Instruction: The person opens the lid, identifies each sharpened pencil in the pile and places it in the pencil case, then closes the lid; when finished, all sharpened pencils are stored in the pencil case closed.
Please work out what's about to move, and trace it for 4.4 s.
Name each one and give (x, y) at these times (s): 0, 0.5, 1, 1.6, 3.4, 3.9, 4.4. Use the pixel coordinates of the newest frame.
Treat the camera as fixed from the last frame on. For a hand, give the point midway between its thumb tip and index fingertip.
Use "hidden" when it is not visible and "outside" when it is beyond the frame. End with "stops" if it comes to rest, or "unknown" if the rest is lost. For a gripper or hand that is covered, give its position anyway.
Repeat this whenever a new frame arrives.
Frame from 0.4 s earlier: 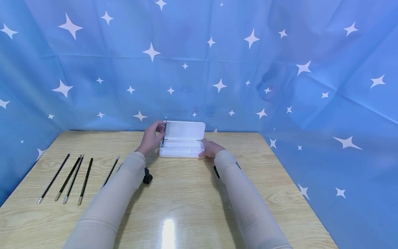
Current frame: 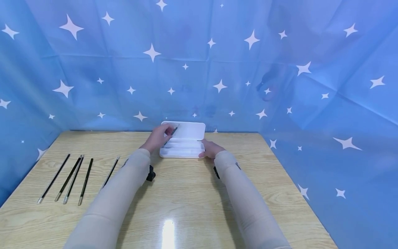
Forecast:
teal sharpened pencil: (170, 136) (181, 143) stops
left hand: (178, 134) (183, 139) (171, 136) (141, 138) (83, 168) (84, 171) unknown

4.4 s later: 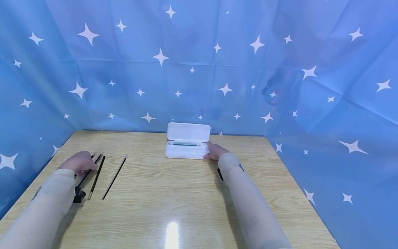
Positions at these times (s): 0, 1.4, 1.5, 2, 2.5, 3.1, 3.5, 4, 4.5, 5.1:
black sharpened pencil: hidden (104, 154) (106, 154) (117, 148) (127, 142) (136, 138) (142, 134) (150, 131) (159, 128) (164, 129)

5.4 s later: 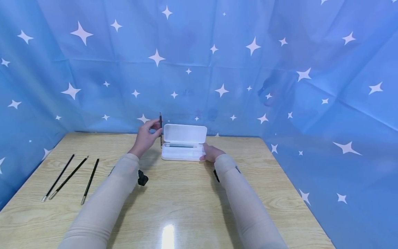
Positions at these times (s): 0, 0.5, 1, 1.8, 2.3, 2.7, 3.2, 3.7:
black sharpened pencil: (161, 131) (164, 131) (168, 134) (175, 136) (185, 147) stops
left hand: (168, 125) (170, 125) (174, 128) (184, 134) (186, 143) (177, 141) (155, 139) (130, 140)

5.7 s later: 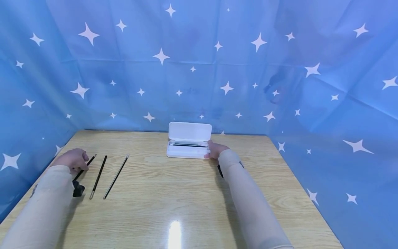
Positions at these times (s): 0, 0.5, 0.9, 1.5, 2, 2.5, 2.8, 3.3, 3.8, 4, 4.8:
black sharpened pencil: (81, 172) (81, 174) (83, 172) (84, 172) (90, 171) (100, 168) (103, 167) (114, 159) (117, 156) (119, 155) (120, 143)
left hand: (88, 164) (87, 168) (92, 165) (95, 166) (101, 164) (109, 159) (114, 156) (122, 150) (125, 148) (125, 147) (125, 137)

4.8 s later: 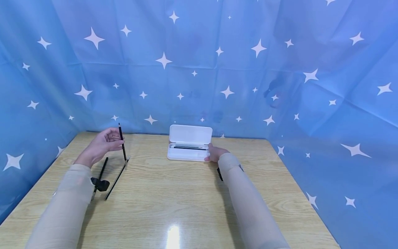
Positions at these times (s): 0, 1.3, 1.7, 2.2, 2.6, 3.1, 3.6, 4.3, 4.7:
black sharpened pencil: (123, 144) (127, 139) (130, 136) (134, 135) (137, 135) (139, 134) (143, 133) (148, 133) (151, 132)
left hand: (127, 139) (131, 133) (135, 131) (139, 130) (141, 130) (144, 130) (148, 129) (153, 128) (156, 127)

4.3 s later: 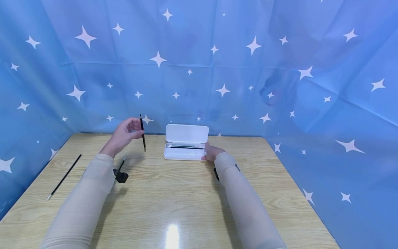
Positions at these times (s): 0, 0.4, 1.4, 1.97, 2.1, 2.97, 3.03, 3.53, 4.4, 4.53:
black sharpened pencil: (143, 133) (146, 132) (153, 130) (158, 130) (158, 130) (166, 129) (167, 129) (168, 133) (172, 135) (174, 135)
left hand: (148, 128) (151, 127) (158, 127) (163, 125) (164, 125) (172, 125) (173, 126) (174, 129) (179, 132) (180, 134)

